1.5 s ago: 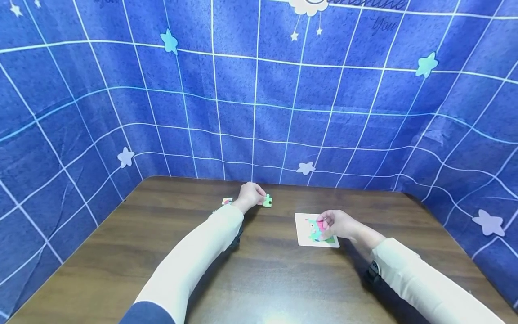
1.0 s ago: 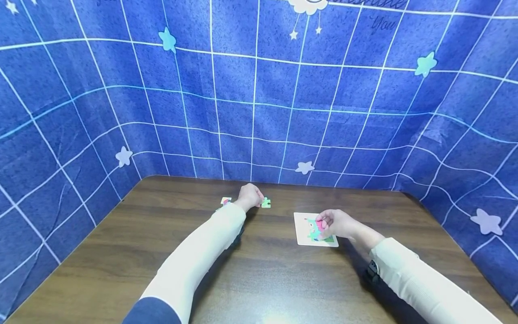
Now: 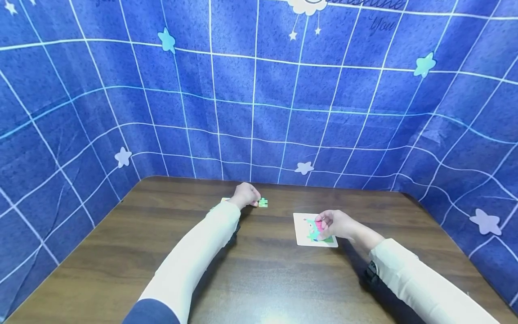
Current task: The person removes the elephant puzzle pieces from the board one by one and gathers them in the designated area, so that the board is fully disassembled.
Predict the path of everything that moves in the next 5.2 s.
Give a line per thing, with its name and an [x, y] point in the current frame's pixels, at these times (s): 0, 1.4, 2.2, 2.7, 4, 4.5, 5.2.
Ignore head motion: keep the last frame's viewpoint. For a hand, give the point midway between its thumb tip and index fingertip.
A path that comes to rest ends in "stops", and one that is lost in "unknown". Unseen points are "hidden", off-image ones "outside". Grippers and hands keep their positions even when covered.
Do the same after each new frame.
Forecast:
left hand: [254, 199] [290, 213] [295, 217] stops

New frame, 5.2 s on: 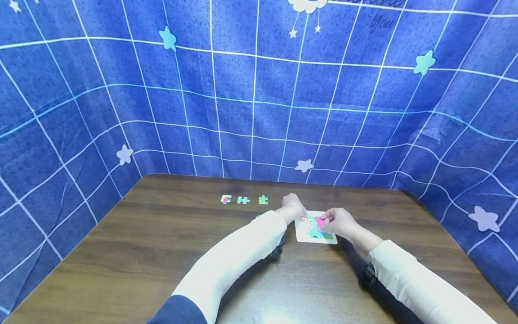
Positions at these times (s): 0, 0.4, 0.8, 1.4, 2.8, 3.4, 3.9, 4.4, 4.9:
pale pink and teal corner puzzle piece: [307, 218] [307, 218] [307, 218] [308, 217] [309, 213] [306, 210] [303, 207] [294, 207] [290, 206]
left hand: [295, 214] [295, 213] [295, 212] [294, 210] [294, 210] [292, 209] [289, 206] [281, 206] [279, 204]

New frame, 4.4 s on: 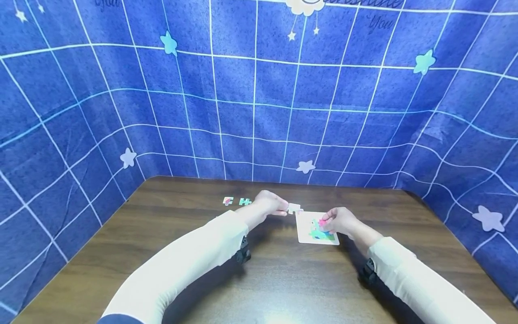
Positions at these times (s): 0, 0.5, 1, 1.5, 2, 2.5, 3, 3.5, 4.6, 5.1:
pale pink and teal corner puzzle piece: [295, 208] [291, 207] [289, 208] [281, 205] [277, 209] [265, 211] [247, 214] [232, 216] [223, 219] [223, 219]
left hand: [283, 207] [280, 205] [277, 206] [269, 204] [265, 207] [253, 209] [236, 214] [219, 216] [212, 218] [212, 217]

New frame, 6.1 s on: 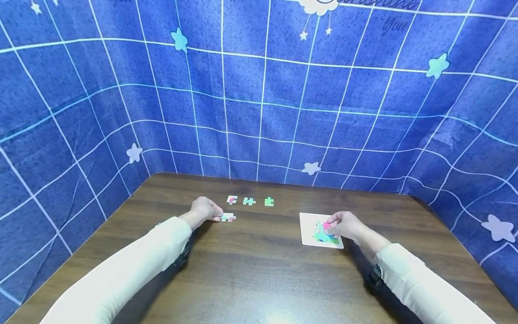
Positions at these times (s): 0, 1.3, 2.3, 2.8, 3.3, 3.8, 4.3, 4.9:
left hand: [217, 214] [223, 204] [256, 206] [273, 210] [283, 211] [293, 214] [300, 215] [306, 224]

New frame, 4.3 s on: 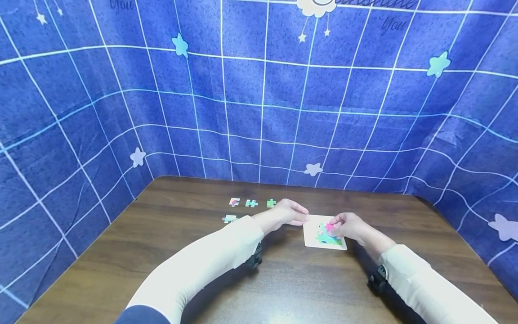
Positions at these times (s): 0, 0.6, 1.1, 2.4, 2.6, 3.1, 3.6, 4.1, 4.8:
teal and white cross-shaped puzzle piece: [322, 225] [322, 225] [322, 225] [323, 225] [323, 223] [323, 224] [313, 213] [292, 216] [263, 212]
left hand: [303, 217] [309, 225] [312, 228] [312, 221] [312, 220] [313, 221] [303, 212] [282, 212] [254, 209]

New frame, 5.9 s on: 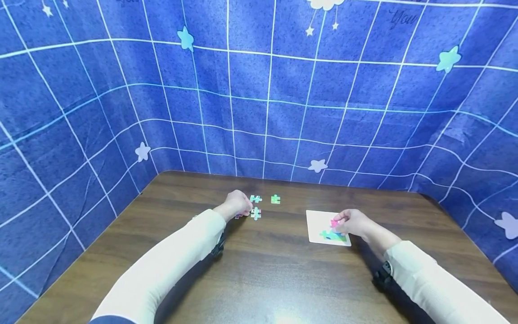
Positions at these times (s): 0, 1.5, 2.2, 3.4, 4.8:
left hand: [245, 210] [242, 204] [246, 197] [286, 215] [316, 232]

